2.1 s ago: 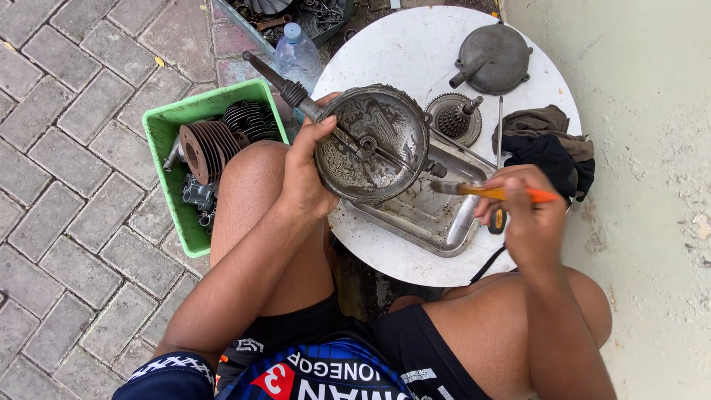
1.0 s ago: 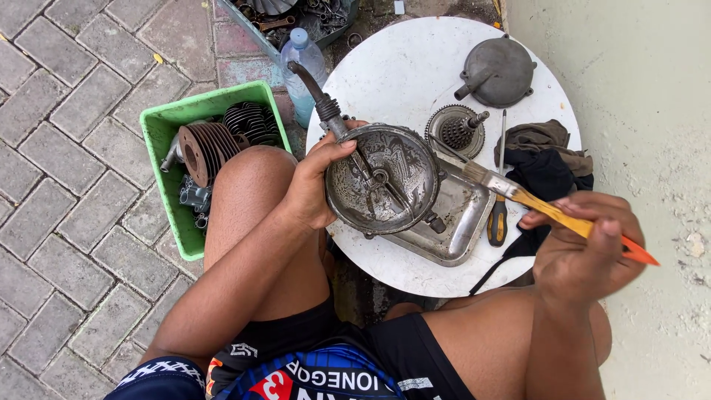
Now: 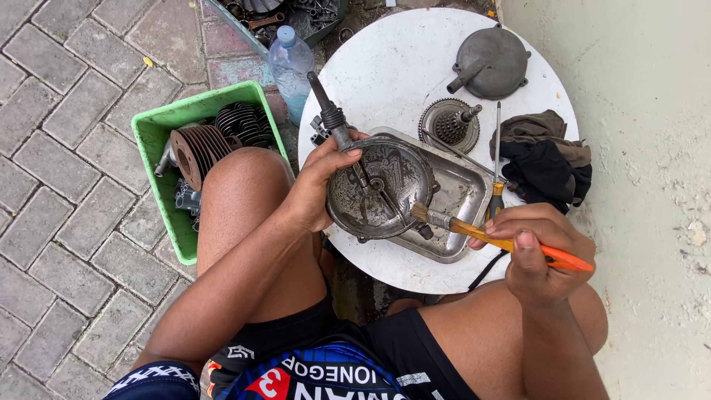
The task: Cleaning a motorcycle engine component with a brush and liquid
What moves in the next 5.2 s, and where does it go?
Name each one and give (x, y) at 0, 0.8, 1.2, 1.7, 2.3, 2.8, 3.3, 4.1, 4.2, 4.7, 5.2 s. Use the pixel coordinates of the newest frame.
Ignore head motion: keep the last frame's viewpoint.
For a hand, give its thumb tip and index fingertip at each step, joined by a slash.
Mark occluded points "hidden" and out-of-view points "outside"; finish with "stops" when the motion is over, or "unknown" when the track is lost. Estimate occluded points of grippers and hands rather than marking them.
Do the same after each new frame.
round metal clutch cover with lever arm: (379, 187) (400, 203) (403, 198) (401, 193) (392, 181) (394, 183) (411, 194) (403, 194) stops
paintbrush with yellow-orange handle: (494, 238) (447, 212) (410, 238) (427, 220) (419, 222) (426, 213) (465, 210) (431, 221) (451, 202) (448, 220) (445, 198)
left hand: (357, 154)/(363, 139) (379, 149)/(395, 157) (372, 143)/(389, 155) (371, 141)/(370, 145) (364, 140)/(383, 133) (369, 140)/(369, 134) (362, 143)/(392, 149) (350, 139)/(379, 151) (355, 137)/(387, 149) (350, 142)/(383, 148) (360, 137)/(391, 143)
right hand: (525, 230)/(497, 231) (442, 211)/(436, 206) (400, 237)/(394, 235) (424, 220)/(414, 219) (419, 211)/(412, 226) (419, 204)/(418, 214) (470, 197)/(452, 199) (429, 215)/(419, 220) (451, 204)/(441, 199) (448, 210)/(443, 219) (450, 199)/(437, 199)

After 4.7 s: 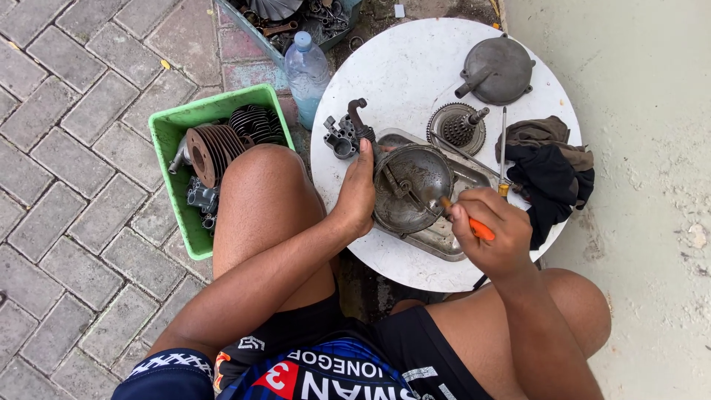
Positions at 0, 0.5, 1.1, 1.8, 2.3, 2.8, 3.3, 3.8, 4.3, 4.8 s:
round metal clutch cover with lever arm: (410, 189) (410, 190) (414, 197) (412, 193) (411, 194) (408, 198) (415, 212) (414, 209) (412, 206) (392, 179)
paintbrush with yellow-orange handle: (458, 214) (455, 193) (425, 244) (457, 218) (458, 232) (457, 247) (457, 234) (419, 242) (422, 230) (504, 204)
left hand: (363, 141)/(393, 147) (373, 136)/(401, 142) (378, 141)/(407, 155) (375, 137)/(405, 154) (374, 137)/(403, 152) (370, 137)/(398, 156) (388, 152)/(408, 165) (383, 142)/(415, 167) (385, 147)/(395, 157) (360, 135)/(363, 126)
right hand: (458, 205)/(452, 215) (461, 193)/(448, 194) (414, 242)/(409, 240) (449, 221)/(443, 223) (450, 228)/(443, 229) (445, 243)/(440, 245) (465, 242)/(450, 237) (410, 253)/(407, 242) (413, 233)/(407, 227) (503, 194)/(499, 196)

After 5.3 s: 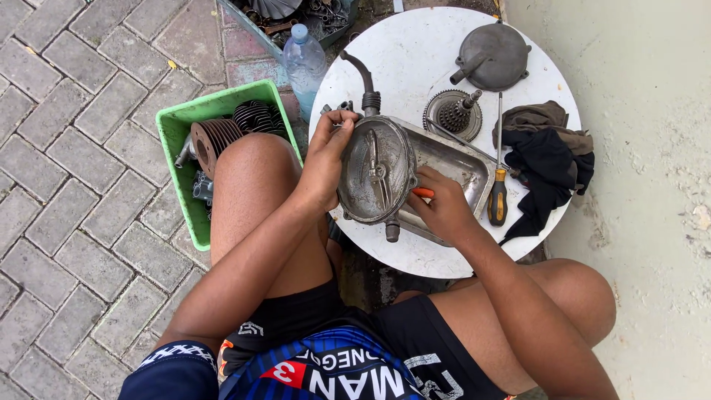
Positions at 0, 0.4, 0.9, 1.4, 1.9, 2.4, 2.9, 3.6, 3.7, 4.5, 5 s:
round metal clutch cover with lever arm: (377, 169) (380, 161) (393, 170) (396, 172) (397, 173) (402, 178) (406, 178) (429, 261) (423, 254) (429, 240) (424, 197)
paintbrush with yellow-orange handle: (420, 192) (500, 183) (477, 231) (486, 227) (500, 211) (516, 190) (493, 180) (431, 169) (436, 158) (459, 144) (510, 139)
left hand: (346, 123)/(354, 116) (373, 127)/(385, 123) (398, 142)/(404, 140) (403, 144)/(407, 145) (406, 144)/(414, 148) (403, 144)/(420, 160) (384, 139)/(424, 165) (424, 161)/(439, 168) (445, 152)/(447, 150) (427, 207)/(437, 197) (423, 187)/(437, 175)
right hand: (404, 191)/(404, 189) (526, 191)/(504, 183) (504, 251)/(483, 237) (519, 236)/(487, 228) (537, 208)/(498, 212) (542, 185)/(510, 185) (515, 178)/(491, 176) (438, 166)/(429, 162) (455, 150)/(438, 149) (481, 133)/(459, 143) (547, 153)/(521, 144)

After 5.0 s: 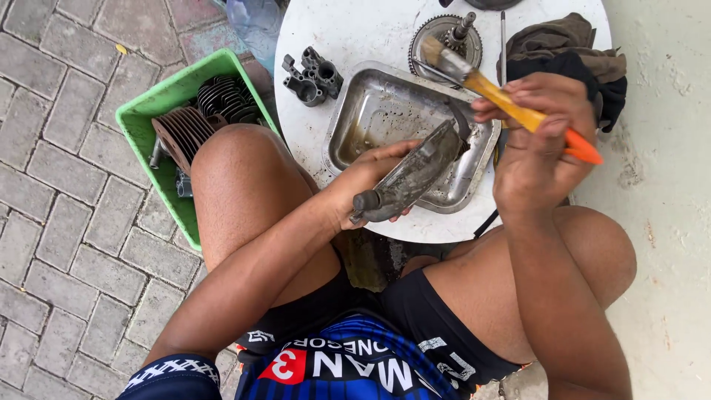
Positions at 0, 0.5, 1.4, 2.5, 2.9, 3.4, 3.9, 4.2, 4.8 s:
round metal clutch cover with lever arm: (413, 172) (433, 154) (310, 84) (367, 117) (377, 124) (395, 139) (401, 146) stops
paintbrush with yellow-orange handle: (505, 102) (492, 97) (423, 125) (450, 184) (459, 181) (470, 193) (502, 190) (517, 183) (481, 200)
left hand: (410, 162)/(427, 143) (373, 120)/(431, 150) (236, 74)/(279, 66) (343, 103)/(356, 103) (363, 112)/(372, 109) (390, 150)/(367, 165) (397, 162)/(362, 175) (401, 163)/(364, 176) (404, 166)/(379, 176)
right hand: (556, 120)/(521, 105) (534, 84)/(499, 86) (425, 108)/(415, 118) (466, 194)/(449, 180) (471, 195)/(455, 176) (510, 201)/(473, 185) (532, 186)/(486, 179) (561, 164)/(507, 168) (501, 194)/(479, 186)

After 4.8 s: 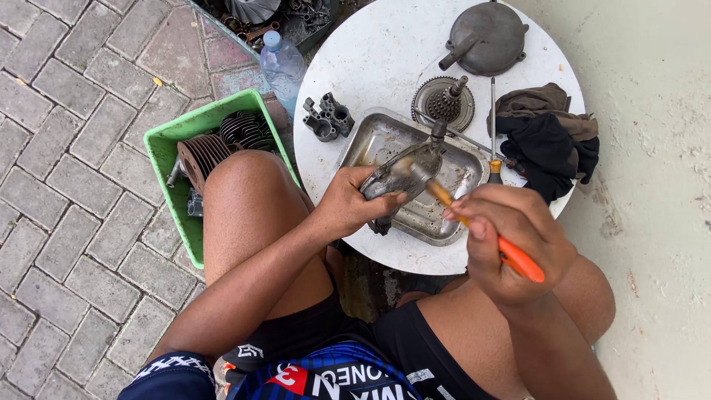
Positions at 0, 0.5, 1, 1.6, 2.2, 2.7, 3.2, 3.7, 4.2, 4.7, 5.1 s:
round metal clutch cover with lever arm: (403, 178) (399, 178) (399, 180) (402, 185) (383, 166) (381, 166) (380, 167) (383, 169) (363, 156) (355, 153) (354, 150)
paintbrush with yellow-orange handle: (467, 220) (474, 205) (476, 209) (416, 189) (392, 198) (387, 213) (386, 235) (385, 240) (433, 249) (426, 249) (421, 256)
left hand: (403, 196)/(381, 204) (399, 193)/(370, 201) (402, 199)/(377, 206) (369, 145)/(399, 156) (353, 127)/(381, 150) (355, 143)/(371, 140) (360, 149)/(366, 137) (359, 149)/(364, 138) (328, 131)/(342, 130) (312, 131)/(325, 127) (308, 129)/(324, 124)
right hand: (482, 215)/(465, 209) (482, 208)/(473, 200) (503, 204)/(477, 197) (421, 188)/(409, 183) (393, 205)/(385, 194) (385, 226)/(379, 213) (385, 241)/(377, 233) (381, 248)/(378, 239) (437, 255)/(426, 250) (425, 257)/(418, 241) (425, 266)/(413, 250)

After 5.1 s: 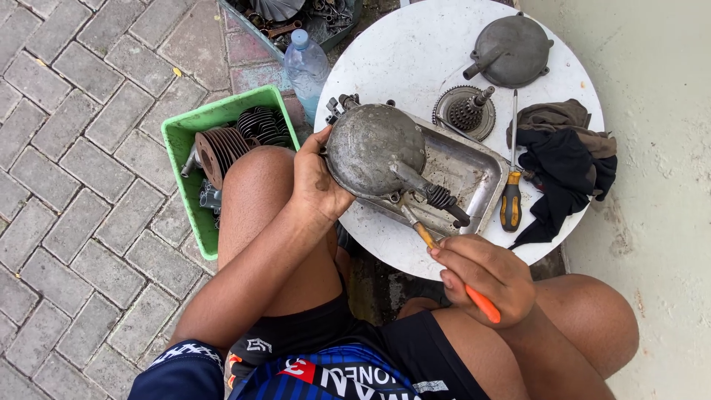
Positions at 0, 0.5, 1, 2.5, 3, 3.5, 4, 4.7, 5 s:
round metal clutch cover with lever arm: (375, 151) (381, 154) (416, 183) (464, 82) (431, 93) (431, 89) (446, 92) (456, 99) (453, 104)
paintbrush with yellow-orange handle: (444, 260) (574, 220) (489, 170) (488, 181) (411, 197) (449, 186) (441, 230) (443, 231) (449, 228)
left hand: (331, 128)/(348, 124) (344, 125)/(360, 123) (386, 147)/(403, 137) (403, 124)/(401, 157) (385, 133)/(390, 163) (382, 131)/(393, 161) (395, 139)/(411, 165) (408, 144)/(420, 167) (413, 142)/(422, 168)
right hand: (448, 270)/(436, 254) (646, 228)/(592, 225) (445, 175)/(441, 161) (522, 166)/(490, 169) (407, 189)/(403, 193) (445, 178)/(441, 180) (448, 249)/(445, 236) (456, 242)/(443, 232) (462, 222)/(443, 222)

